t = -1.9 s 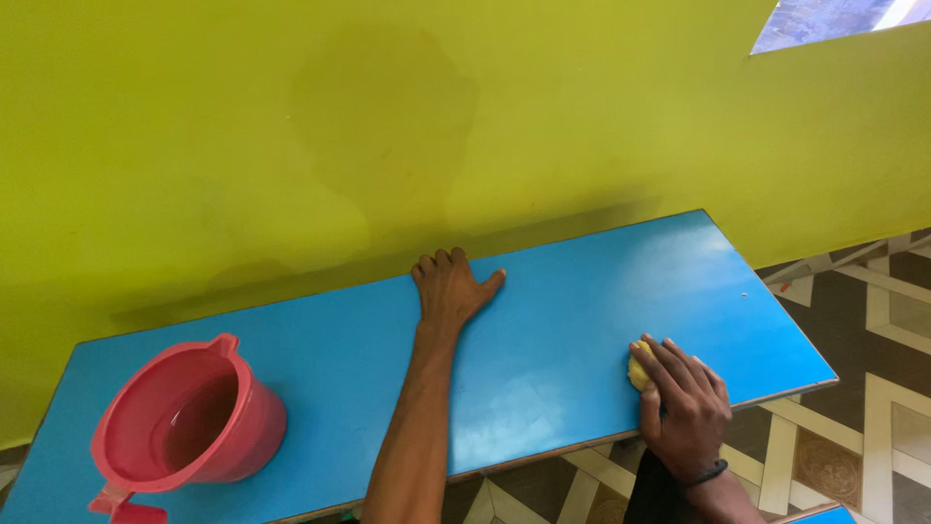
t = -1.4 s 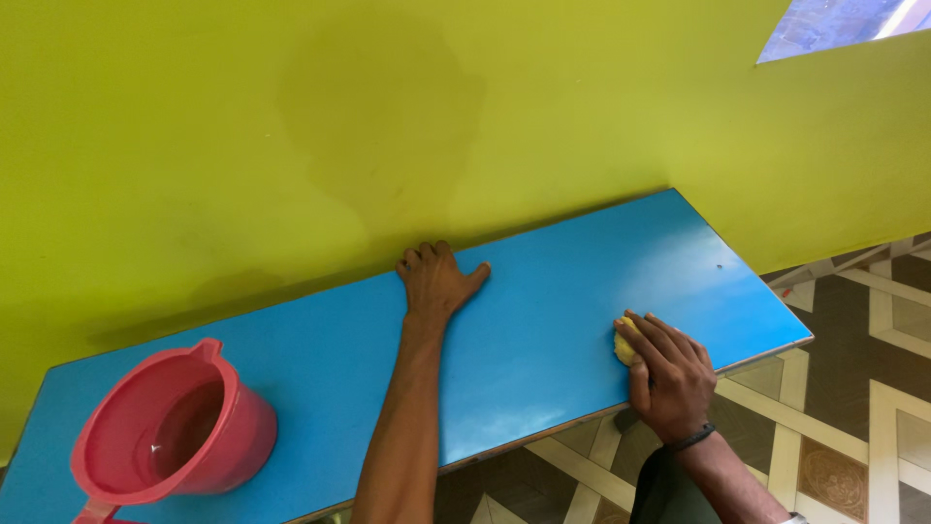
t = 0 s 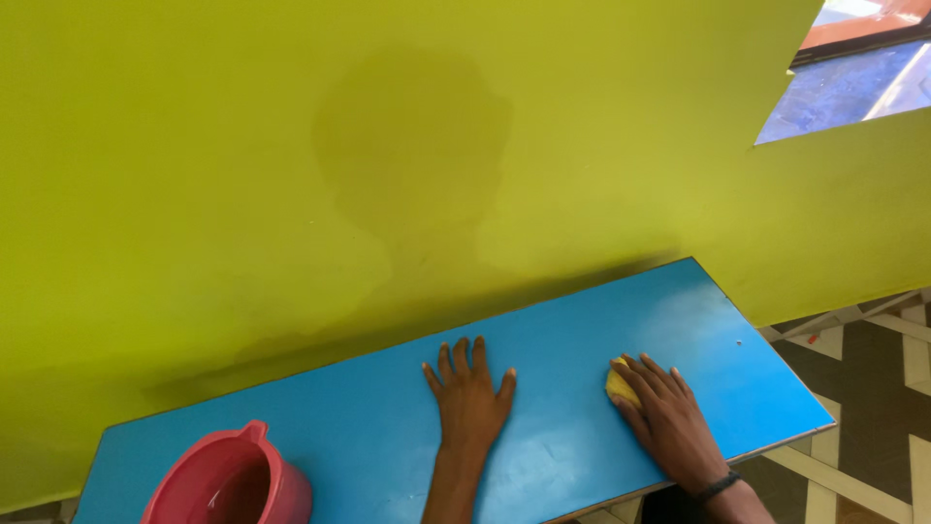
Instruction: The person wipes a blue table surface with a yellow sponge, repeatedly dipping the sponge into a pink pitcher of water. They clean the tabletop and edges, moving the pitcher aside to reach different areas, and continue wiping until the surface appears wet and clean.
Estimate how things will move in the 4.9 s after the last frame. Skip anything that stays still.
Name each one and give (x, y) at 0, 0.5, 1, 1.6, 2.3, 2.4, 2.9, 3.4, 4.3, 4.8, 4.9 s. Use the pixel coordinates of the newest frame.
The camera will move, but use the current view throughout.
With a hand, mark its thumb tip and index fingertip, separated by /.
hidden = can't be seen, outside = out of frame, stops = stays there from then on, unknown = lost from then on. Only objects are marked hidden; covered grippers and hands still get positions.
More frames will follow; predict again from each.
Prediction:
yellow sponge: (623, 381) (593, 374) (607, 314) (609, 307) (613, 315) (611, 310) (608, 343) (546, 341) (679, 265) (765, 378) (758, 358)
left hand: (510, 373)/(475, 340) (515, 393)/(483, 357) (516, 395)/(483, 359) (517, 412)/(482, 375) (514, 406)/(483, 375) (507, 404)/(480, 372) (505, 402)/(479, 372) (506, 402)/(478, 371) (499, 403)/(474, 372) stops
right hand: (617, 400)/(617, 360) (589, 395)/(577, 358) (602, 322)/(601, 293) (606, 313)/(605, 287) (610, 325)/(607, 297) (602, 320)/(602, 294) (608, 355)/(602, 324) (547, 354)/(541, 321) (672, 266)/(677, 245) (755, 382)/(765, 349) (749, 366)/(757, 335)

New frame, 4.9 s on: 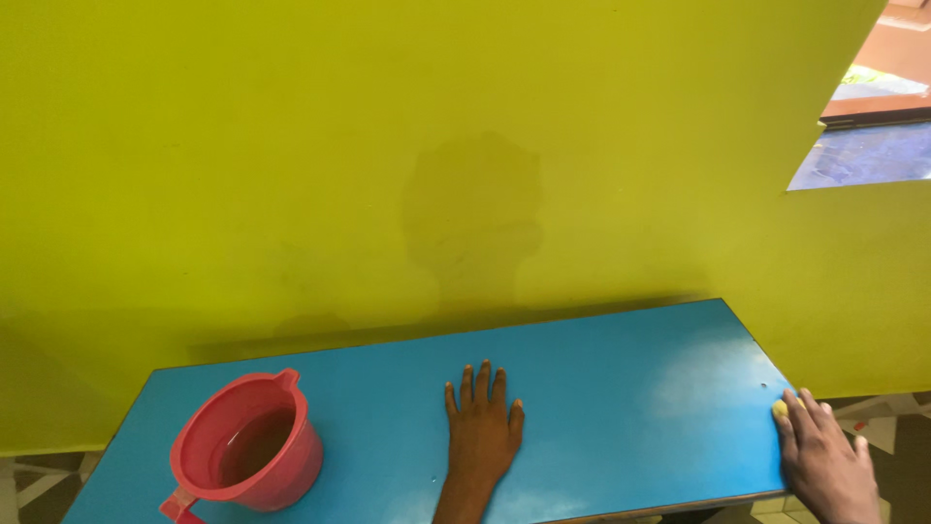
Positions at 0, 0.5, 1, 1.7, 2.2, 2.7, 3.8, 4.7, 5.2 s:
yellow sponge: (787, 412) (774, 398) (690, 444) (758, 446) (762, 414) (661, 427) (575, 397) (581, 486) (535, 335)
right hand: (776, 418)/(788, 389) (769, 411)/(777, 382) (687, 457)/(687, 418) (744, 459)/(759, 422) (753, 423)/(762, 395) (664, 447)/(652, 403) (584, 408)/(574, 392) (586, 507)/(567, 473) (534, 341)/(532, 327)

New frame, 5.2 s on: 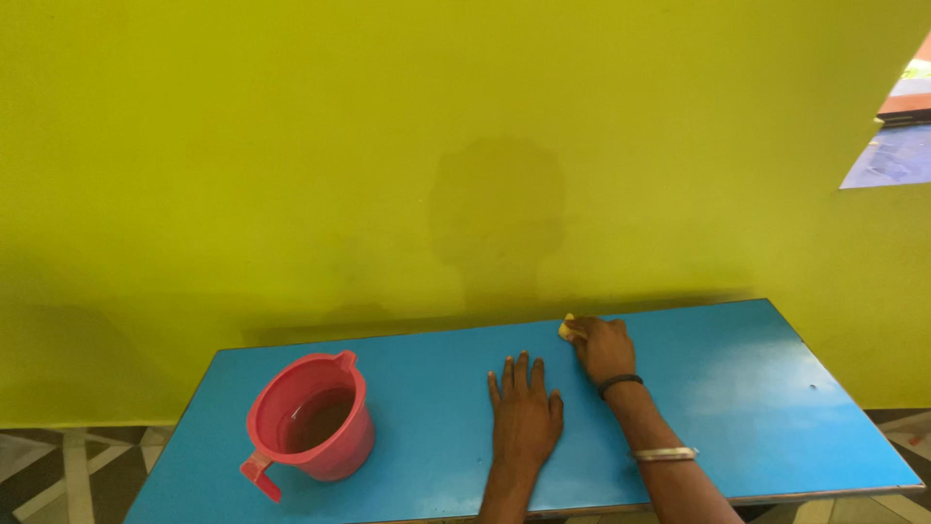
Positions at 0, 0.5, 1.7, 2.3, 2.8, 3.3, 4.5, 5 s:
yellow sponge: (572, 327) (489, 342) (518, 358) (533, 376) (518, 400) (564, 414) (485, 489) (524, 488)
left hand: (555, 394)/(536, 362) (477, 380)/(484, 365) (452, 394)/(465, 393) (453, 397)/(467, 398) (442, 393)/(456, 396) (445, 394)/(459, 397) (385, 506)/(394, 500) (277, 441)/(261, 450)
right hand: (570, 334)/(569, 320) (494, 353)/(487, 341) (519, 375)/(515, 361) (531, 391)/(530, 375) (517, 421)/(515, 405) (559, 436)/(564, 413) (485, 521)/(477, 490) (536, 516)/(517, 487)

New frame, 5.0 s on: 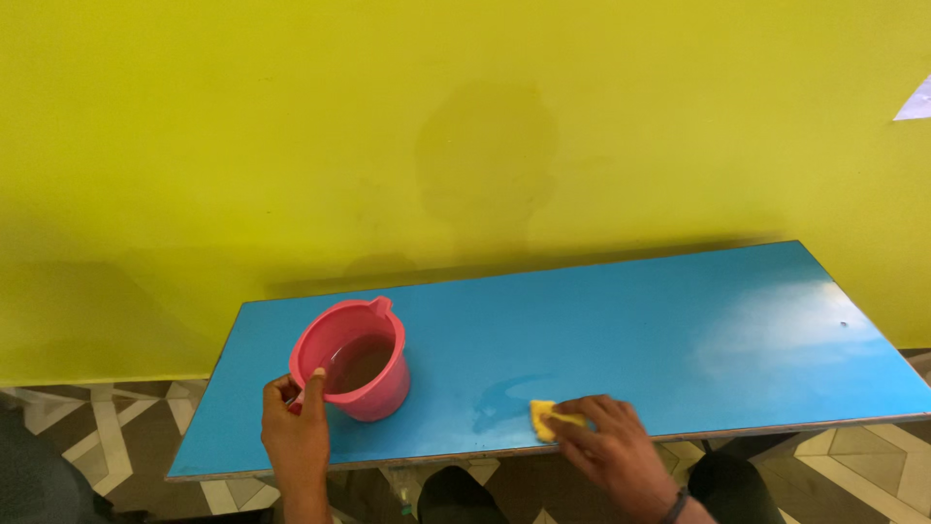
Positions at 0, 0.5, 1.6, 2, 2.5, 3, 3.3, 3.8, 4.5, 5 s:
yellow sponge: (551, 421) (484, 405) (413, 388) (427, 383) (513, 357) (471, 339) (511, 330) (409, 305) (352, 293) (501, 332)
pink plastic pitcher: (352, 360) (387, 344) (679, 343) (703, 351) stops
left hand: (318, 370)/(302, 379) (356, 358)/(357, 388) (632, 321)/(614, 355) (451, 375)/(414, 355) (526, 361)/(510, 329) (486, 338)/(464, 312) (524, 332)/(507, 302) (417, 308)/(407, 299) (365, 304)/(360, 278) (507, 348)/(513, 321)
right hand: (564, 443)/(546, 417) (501, 424)/(483, 405) (437, 487)/(426, 448) (507, 442)/(507, 416) (563, 392)/(551, 384) (564, 388)/(550, 390) (574, 382)/(559, 383) (569, 384)/(554, 385) (567, 384)/(554, 383) (575, 381)/(562, 381)

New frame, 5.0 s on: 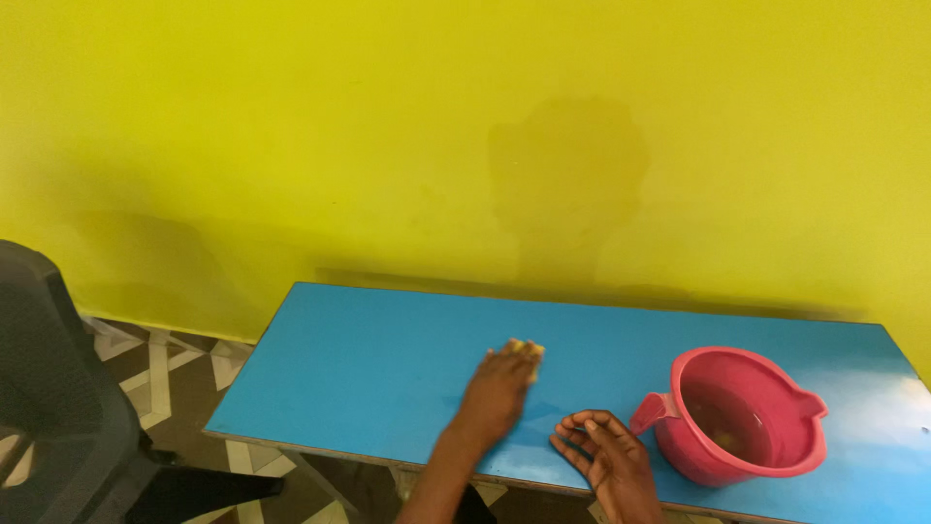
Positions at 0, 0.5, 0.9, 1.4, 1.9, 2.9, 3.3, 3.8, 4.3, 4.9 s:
yellow sponge: (524, 358) (308, 354) (449, 393) (335, 410) (447, 430) (439, 414) (322, 402) (225, 399) (481, 373) (244, 370)
left hand: (527, 377)/(537, 350) (316, 365)/(316, 340) (459, 410)/(462, 384) (339, 434)/(343, 403) (454, 461)/(460, 427) (447, 447)/(452, 411) (326, 416)/(327, 392) (235, 397)/(224, 378) (476, 398)/(493, 369) (260, 382)/(247, 359)
right hand: (593, 422)/(579, 420) (589, 428)/(576, 428) (588, 428)/(575, 428) (590, 429)/(577, 429) (588, 430)/(576, 428) (574, 431)/(565, 428) (578, 433)/(569, 429) (575, 430)/(566, 426) (572, 434)/(561, 430) (569, 434)/(559, 432)

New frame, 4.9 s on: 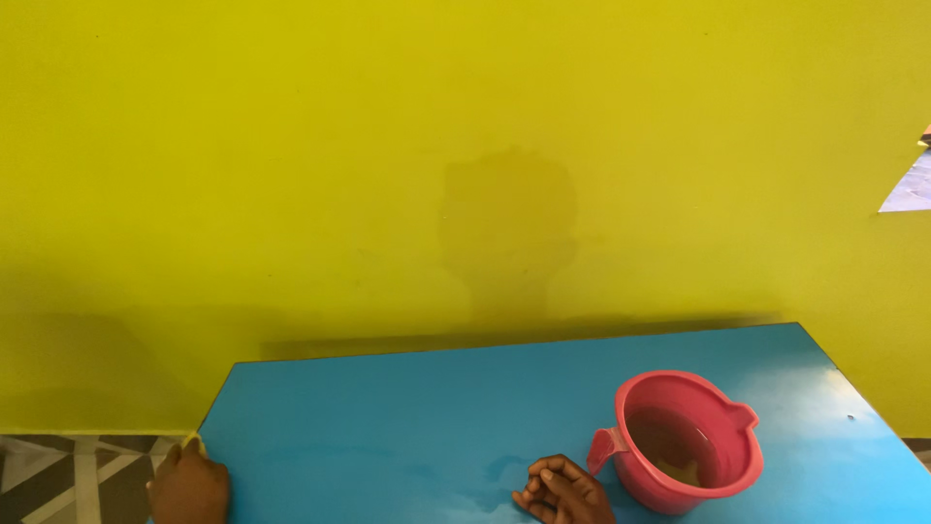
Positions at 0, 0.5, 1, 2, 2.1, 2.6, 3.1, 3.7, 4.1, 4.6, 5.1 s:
yellow sponge: (189, 448) (326, 380) (226, 391) (296, 373) (261, 382) (450, 365) (412, 354) (480, 381) (392, 403) (375, 434) (205, 513)
left hand: (208, 462)/(192, 436) (324, 398)/(327, 370) (236, 397)/(229, 375) (298, 387)/(299, 362) (271, 395)/(267, 369) (451, 388)/(455, 353) (416, 368)/(416, 341) (477, 403)/(485, 370) (392, 427)/(391, 388) (390, 456)/(384, 427) (218, 523)/(193, 495)
right hand: (545, 473)/(536, 473) (544, 473)/(534, 472) (541, 479)/(527, 476) (541, 478)/(531, 478) (541, 477)/(531, 476) (544, 476)/(533, 474) (547, 477)/(534, 475) (546, 476)/(533, 475) (549, 483)/(538, 481) (552, 481)/(541, 480) (568, 477)/(556, 475)

